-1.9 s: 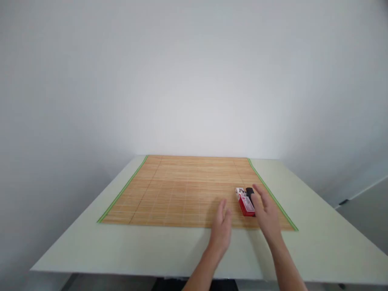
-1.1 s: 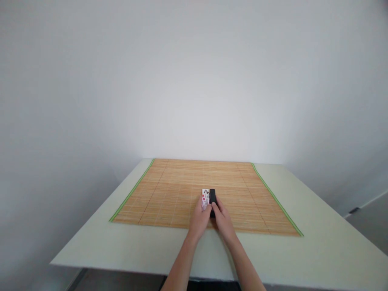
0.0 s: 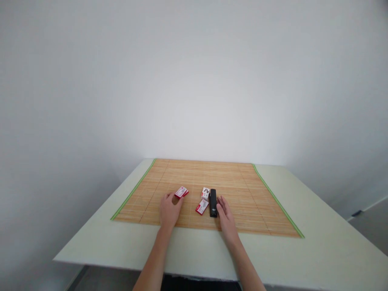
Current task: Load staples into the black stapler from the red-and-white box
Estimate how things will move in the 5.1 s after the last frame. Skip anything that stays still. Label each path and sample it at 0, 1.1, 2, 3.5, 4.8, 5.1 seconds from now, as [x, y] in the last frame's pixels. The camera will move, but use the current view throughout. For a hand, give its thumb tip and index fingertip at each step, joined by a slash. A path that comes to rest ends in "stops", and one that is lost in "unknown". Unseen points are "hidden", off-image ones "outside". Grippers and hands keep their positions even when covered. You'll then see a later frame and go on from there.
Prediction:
black stapler: [213, 203] [221, 204] [203, 201] [209, 206] stops
left hand: [180, 198]/[177, 194] [210, 206]/[211, 198] [199, 219]/[202, 210] [199, 226]/[197, 218] [201, 225]/[197, 211] [202, 225]/[197, 210]
right hand: [219, 205]/[221, 196] [224, 211]/[224, 206] [200, 204]/[200, 201] [212, 226]/[209, 218] [204, 204]/[204, 209] [203, 203]/[201, 208]

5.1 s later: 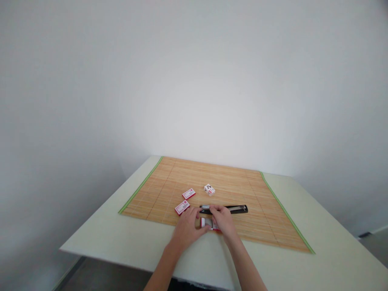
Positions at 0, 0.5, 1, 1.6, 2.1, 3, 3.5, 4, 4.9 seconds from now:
black stapler: [216, 209] [216, 209] [216, 209] [216, 209] [216, 209] [216, 209] [217, 209] [211, 207] [224, 214]
red-and-white staple box: [210, 224] [210, 225] [213, 225] [215, 223] [215, 225] [213, 224] [214, 225] [214, 225] [196, 209]
left hand: [209, 228]/[205, 213] [206, 230]/[204, 213] [201, 230]/[203, 220] [206, 229]/[204, 223] [207, 230]/[206, 223] [209, 228]/[206, 218] [210, 225]/[205, 211] [209, 224]/[206, 213] [199, 209]/[200, 194]
right hand: [210, 206]/[208, 210] [212, 219]/[210, 220] [220, 226]/[218, 222] [222, 230]/[220, 229] [223, 231]/[219, 225] [221, 228]/[219, 219] [235, 204]/[233, 204] [210, 209]/[209, 204] [223, 209]/[225, 204]

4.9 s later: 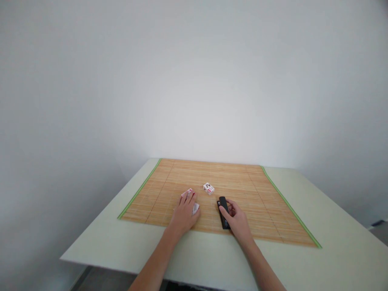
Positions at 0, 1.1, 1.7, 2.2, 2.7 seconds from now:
black stapler: [224, 213] [224, 212] [191, 205] [180, 201] [180, 201]
red-and-white staple box: [187, 193] [165, 190] stops
red-and-white staple box: [176, 211] [176, 211] [168, 202] [164, 197] [163, 198]
red-and-white staple box: [195, 209] hidden [173, 203] stops
small white patterned box: [209, 188] [184, 190] [177, 189] stops
left hand: [198, 208]/[198, 194] [186, 192]/[189, 188] [165, 195]/[164, 188] [167, 196]/[166, 188] [168, 197]/[167, 189]
right hand: [222, 207]/[225, 202] [223, 207]/[225, 201] [192, 221]/[194, 200] [180, 215]/[184, 198] [179, 215]/[182, 197]

